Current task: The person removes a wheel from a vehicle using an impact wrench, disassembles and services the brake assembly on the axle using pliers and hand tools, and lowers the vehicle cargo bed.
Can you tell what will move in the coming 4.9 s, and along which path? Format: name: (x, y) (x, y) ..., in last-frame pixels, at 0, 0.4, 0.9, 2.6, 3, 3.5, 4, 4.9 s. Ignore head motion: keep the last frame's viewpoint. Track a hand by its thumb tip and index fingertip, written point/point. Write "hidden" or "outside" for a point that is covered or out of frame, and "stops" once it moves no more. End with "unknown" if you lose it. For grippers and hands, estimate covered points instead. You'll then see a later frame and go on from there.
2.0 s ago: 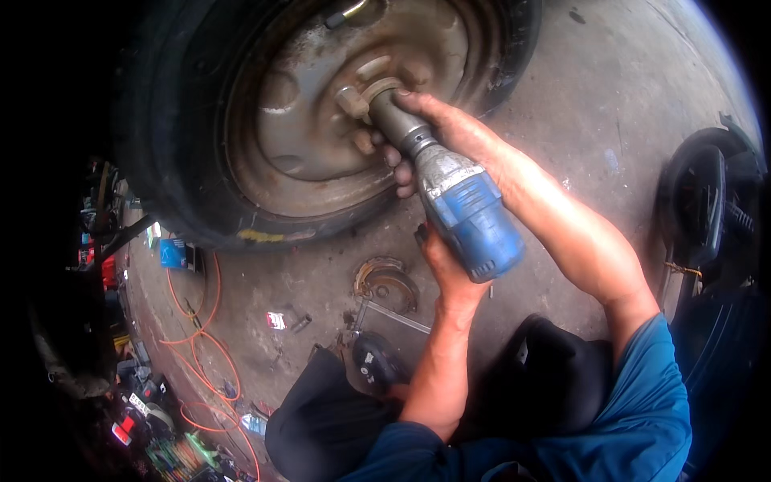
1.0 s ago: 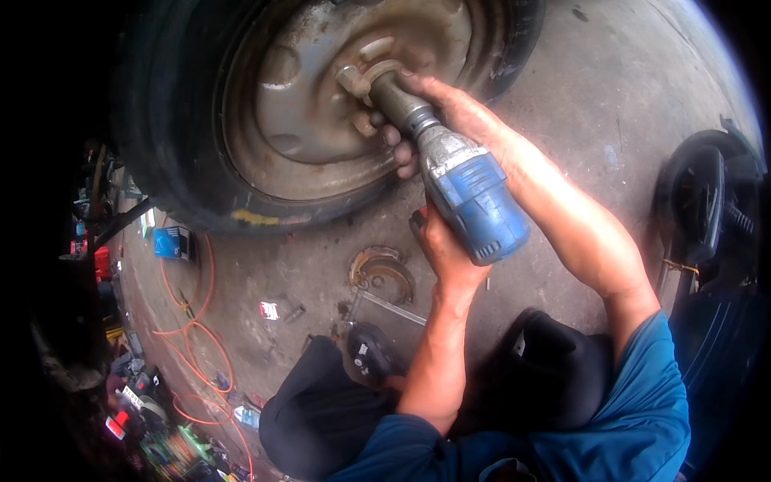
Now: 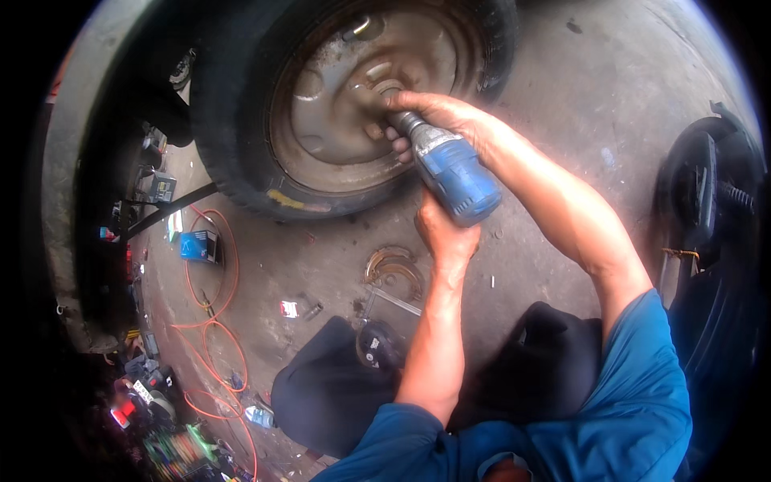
blue cordless impact wrench: (451, 169) (487, 219) (467, 245) (488, 262) (453, 300) stops
steel wheel with black tire: (371, 92) (371, 92) (371, 92) (366, 100) (354, 112) (362, 114) (359, 122) (361, 124)
left hand: (474, 191)/(453, 174) (498, 241)/(485, 223) (480, 271)/(466, 254) (222, 186)/(205, 156) (197, 189)/(193, 164) (148, 140)/(144, 137) (154, 178)/(157, 168) (222, 214)/(228, 197)
right hand: (386, 101)/(383, 118) (456, 136)/(438, 169) (461, 168)/(443, 190) (472, 207)/(476, 214) (425, 267)/(439, 262) (494, 99)/(473, 99) (509, 84)/(493, 84) outside/(491, 11)

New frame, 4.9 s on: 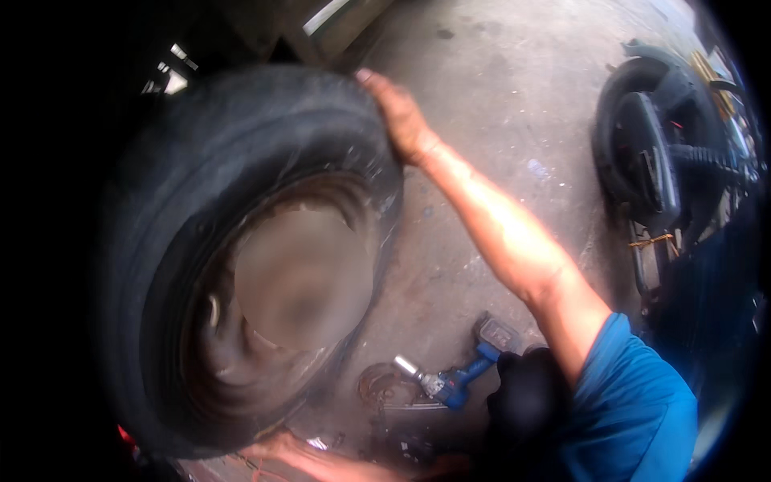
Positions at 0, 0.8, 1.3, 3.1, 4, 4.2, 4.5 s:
steel wheel with black tire: (279, 301) (276, 273) (281, 262) (322, 232) stops
left hand: (220, 432)/(212, 408) (219, 424)/(210, 401) (218, 420)/(208, 400) (344, 476)/(335, 474) (369, 475)/(350, 474) (280, 468)/(259, 465) (233, 462)/(216, 461)
right hand: (364, 74)/(345, 97) (366, 55)/(343, 55) (365, 48)/(335, 61) unknown

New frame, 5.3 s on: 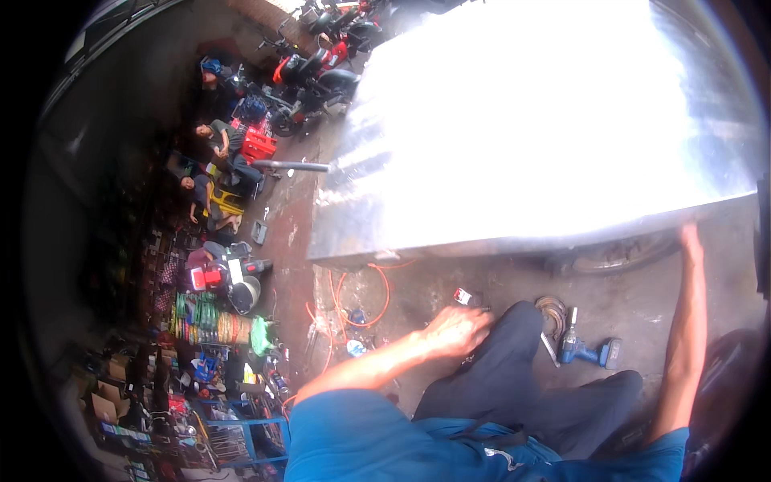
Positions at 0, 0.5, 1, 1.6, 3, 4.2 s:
left hand: (484, 334)/(487, 318) (371, 433)/(370, 426) (342, 460)/(342, 458) (289, 394)/(292, 395) (240, 259)/(242, 262) (263, 200)/(265, 203)
right hand: (674, 231)/(680, 220) (405, 281)/(401, 241) (372, 225)/(391, 188) (398, 231)/(405, 198) (313, 173)/(320, 186) (356, 171)/(367, 173)

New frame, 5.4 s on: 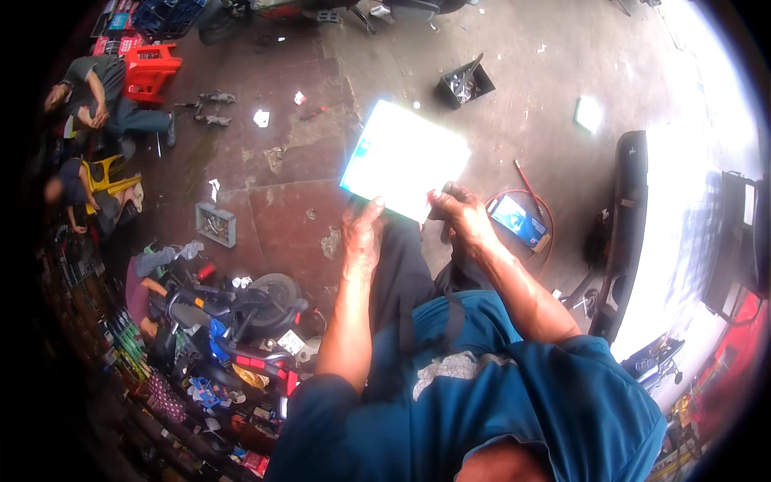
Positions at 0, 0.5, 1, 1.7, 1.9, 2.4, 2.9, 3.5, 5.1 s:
flat green and white cardboard box: (404, 160) (405, 155) (411, 147) (427, 175) (380, 187) (323, 228) (323, 221) (310, 206) (310, 206)
left hand: (382, 200)/(381, 184) (358, 208)/(367, 179) (367, 205)/(374, 170) (362, 266)/(366, 236) (316, 280)/(320, 257) (262, 301)/(266, 293) (264, 295)/(265, 281) (317, 297)/(329, 293) (406, 322)/(413, 318)
right hand: (439, 196)/(433, 200) (495, 197)/(487, 189) (516, 202)/(513, 185) (477, 189)/(467, 199) (405, 188)/(398, 195) (306, 199)/(313, 201) (294, 169)/(296, 172) (390, 109)/(390, 115) (95, 415)/(91, 408)

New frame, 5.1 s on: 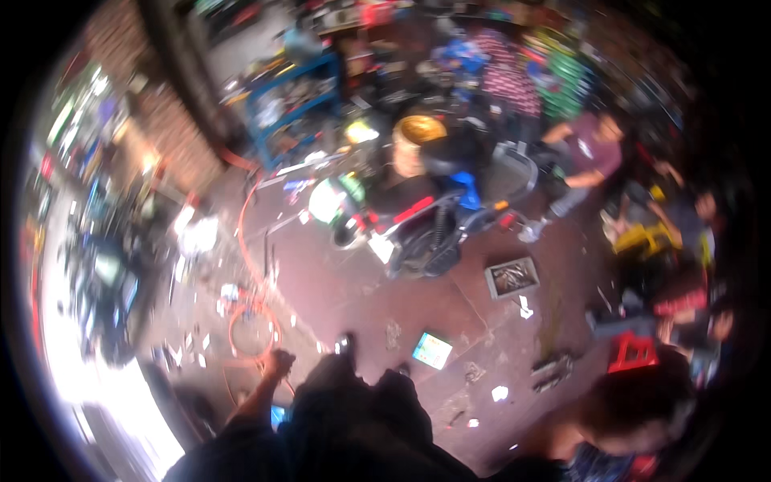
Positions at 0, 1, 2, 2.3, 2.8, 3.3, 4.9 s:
blue cordless impact wrench: hidden (156, 347) (156, 347) (156, 347) (156, 347) (156, 347) (173, 345)
left hand: (294, 354)/(292, 358) (187, 146)/(191, 136) (218, 389)/(226, 396) (198, 385)/(205, 391) (154, 357)/(153, 373) (155, 355)/(156, 376) (151, 359)/(152, 364)
right hand: (628, 389)/(643, 359) (357, 269)/(362, 271) (234, 213)/(237, 214) (230, 258)/(234, 257) (202, 252)/(206, 251) (198, 215)/(201, 211) (178, 348)/(177, 352)

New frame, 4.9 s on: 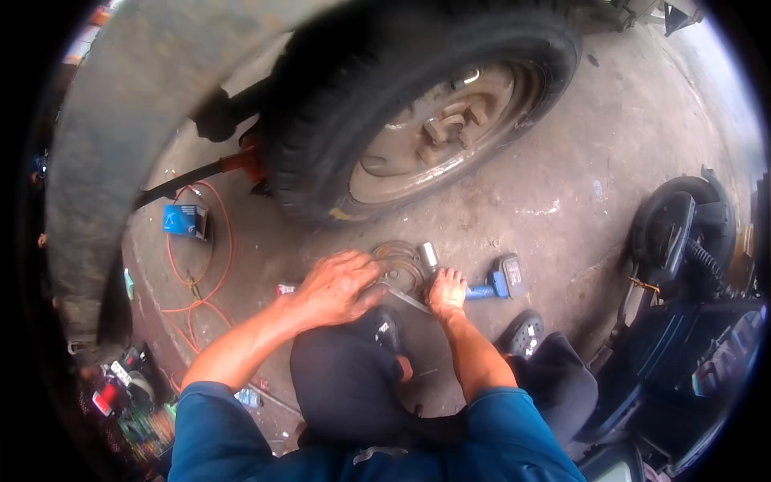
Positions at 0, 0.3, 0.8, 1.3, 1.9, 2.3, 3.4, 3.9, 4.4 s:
blue cordless impact wrench: (458, 289) (449, 292) (435, 277) (417, 240) (431, 263) (443, 258) (491, 194) (490, 196) (495, 205)
left hand: (377, 293)/(383, 267) (405, 279)/(407, 261) (420, 313)/(422, 268) (447, 269)/(442, 248) (455, 268)/(451, 261) (462, 264)/(454, 249) (463, 235)/(449, 209) (477, 225)/(458, 213) (486, 236)/(463, 213)
right hand: (425, 289)/(442, 273) (424, 282)/(442, 270) (429, 240)/(426, 239) (478, 164)/(442, 188) (446, 167)/(436, 179) (457, 162)/(439, 176) (473, 122)/(437, 145) (468, 123)/(434, 148) (469, 122)/(445, 143)

